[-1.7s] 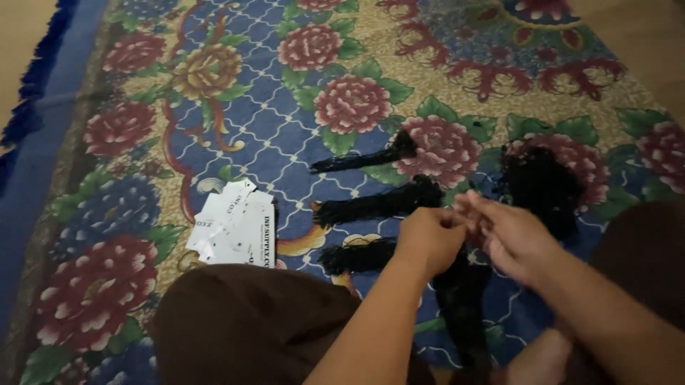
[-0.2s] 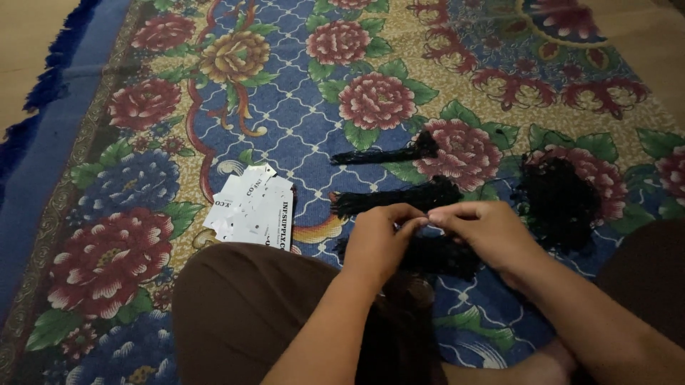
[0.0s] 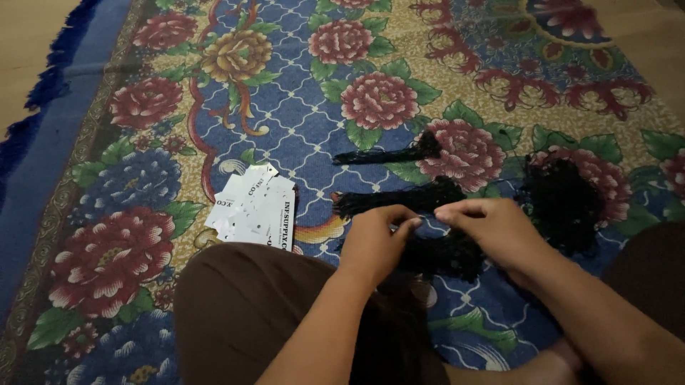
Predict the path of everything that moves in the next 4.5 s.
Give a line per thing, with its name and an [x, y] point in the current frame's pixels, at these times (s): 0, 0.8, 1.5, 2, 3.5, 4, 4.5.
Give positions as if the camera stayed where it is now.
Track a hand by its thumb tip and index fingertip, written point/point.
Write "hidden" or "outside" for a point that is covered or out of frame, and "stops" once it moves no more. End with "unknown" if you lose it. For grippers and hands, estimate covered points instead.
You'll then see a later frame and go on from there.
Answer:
thin black string: [427, 217] [400, 172] [389, 153] hidden hidden hidden hidden
thin black string: hidden hidden hidden hidden [462, 182] [480, 196] [497, 198]
left hand: [411, 224]/[418, 224] [342, 184]/[340, 189] [336, 162]/[331, 168] [338, 161]/[329, 171] [463, 196]/[464, 191] [474, 203]/[473, 202] [459, 201]/[457, 200]
right hand: [440, 214]/[442, 209] [462, 167]/[462, 166] [442, 152]/[445, 149] [447, 150]/[450, 146] [462, 176]/[464, 170] [480, 194]/[482, 191] [537, 187]/[532, 184]

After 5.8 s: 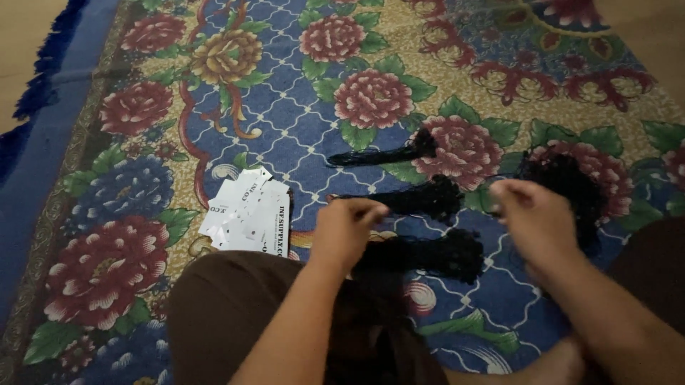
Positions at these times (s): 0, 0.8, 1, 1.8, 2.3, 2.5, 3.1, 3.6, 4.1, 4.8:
thin black string: [440, 203] [387, 170] [384, 169] [384, 155] hidden hidden hidden hidden hidden hidden
thin black string: hidden hidden hidden hidden hidden hidden [442, 223] [437, 254] [451, 264] [454, 232]
left hand: [381, 212]/[379, 210] [333, 181]/[331, 185] [333, 175]/[330, 179] [334, 163]/[331, 170] [330, 172]/[327, 173] [334, 180]/[330, 176] [403, 225]/[399, 215] [436, 265]/[437, 256] [437, 267]/[442, 266] [377, 239]/[380, 239]
right hand: [499, 195]/[497, 190] [441, 165]/[443, 162] [437, 166]/[439, 164] [432, 152]/[438, 149] [475, 143]/[473, 141] [507, 171]/[504, 168] [480, 229]/[482, 218] [443, 257]/[438, 249] [463, 270]/[460, 255] [533, 228]/[529, 220]

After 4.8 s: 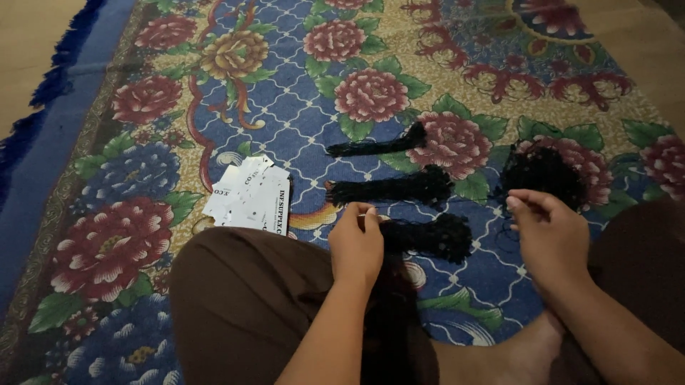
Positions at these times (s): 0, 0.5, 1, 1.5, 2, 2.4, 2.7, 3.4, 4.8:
tangled pile of black strings: [543, 180] [543, 180] [543, 180] [543, 180] [543, 180] [543, 180] [543, 180] [548, 166] [527, 145]
thin black string: [442, 210] [439, 199] [413, 163] [387, 143] [383, 138] hidden hidden hidden hidden
left hand: [371, 214]/[373, 216] [369, 208]/[372, 206] [351, 179]/[352, 179] [335, 153]/[333, 155] [331, 147]/[328, 149] [331, 140]/[330, 142] [328, 146]/[323, 146] [332, 170]/[331, 163] [337, 177]/[337, 170]
right hand: [514, 205]/[511, 199] [508, 205]/[506, 199] [476, 156]/[479, 151] [440, 140]/[440, 136] [437, 133]/[441, 128] [445, 129]/[443, 125] [489, 145]/[487, 139] [516, 192]/[549, 171] [558, 143]/[567, 126]

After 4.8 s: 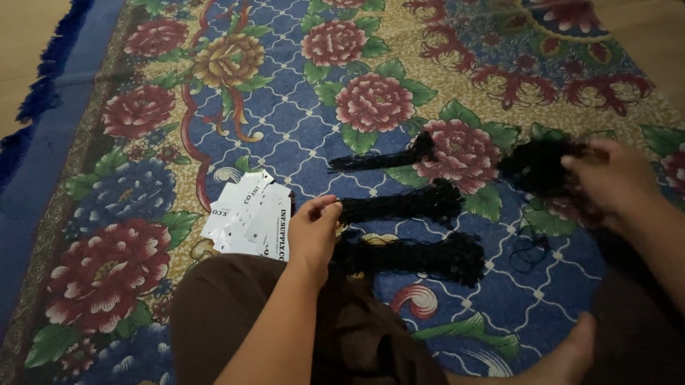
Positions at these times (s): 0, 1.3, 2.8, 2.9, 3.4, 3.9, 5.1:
thin black string: hidden hidden hidden hidden [518, 203] [443, 189] [388, 149]
left hand: [337, 208]/[337, 199] [386, 216]/[386, 206] [479, 237]/[472, 215] [480, 230]/[479, 201] [468, 212]/[480, 215] [364, 206]/[376, 204] [332, 163]/[332, 165]
right hand: [573, 167]/[581, 148] [520, 230]/[518, 216] [635, 150]/[648, 128] [583, 167]/[591, 151] [554, 187]/[554, 177] [516, 186]/[515, 181] [444, 140]/[453, 132]

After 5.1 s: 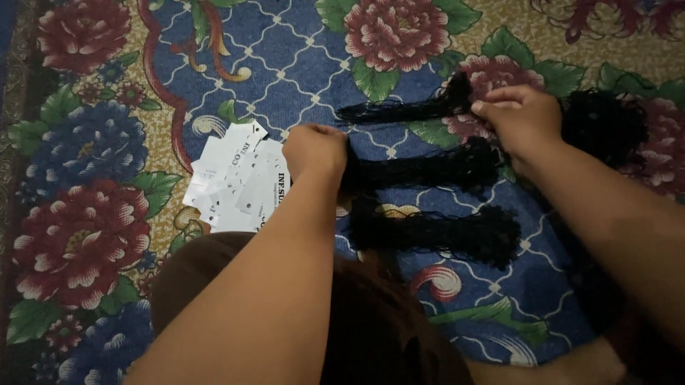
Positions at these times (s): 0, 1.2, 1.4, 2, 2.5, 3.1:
thin black string: hidden [557, 209] [553, 215] [517, 235] [555, 236] [560, 212]
left hand: [336, 138]/[337, 139] [349, 176]/[334, 162] [343, 187]/[329, 174] [495, 251]/[496, 196] [553, 246]/[551, 230] [506, 233]/[515, 242]
right hand: [481, 108]/[492, 96] [599, 180]/[589, 179] [558, 222]/[567, 214] [531, 237]/[539, 218] [566, 249]/[559, 230] [629, 190]/[610, 167]

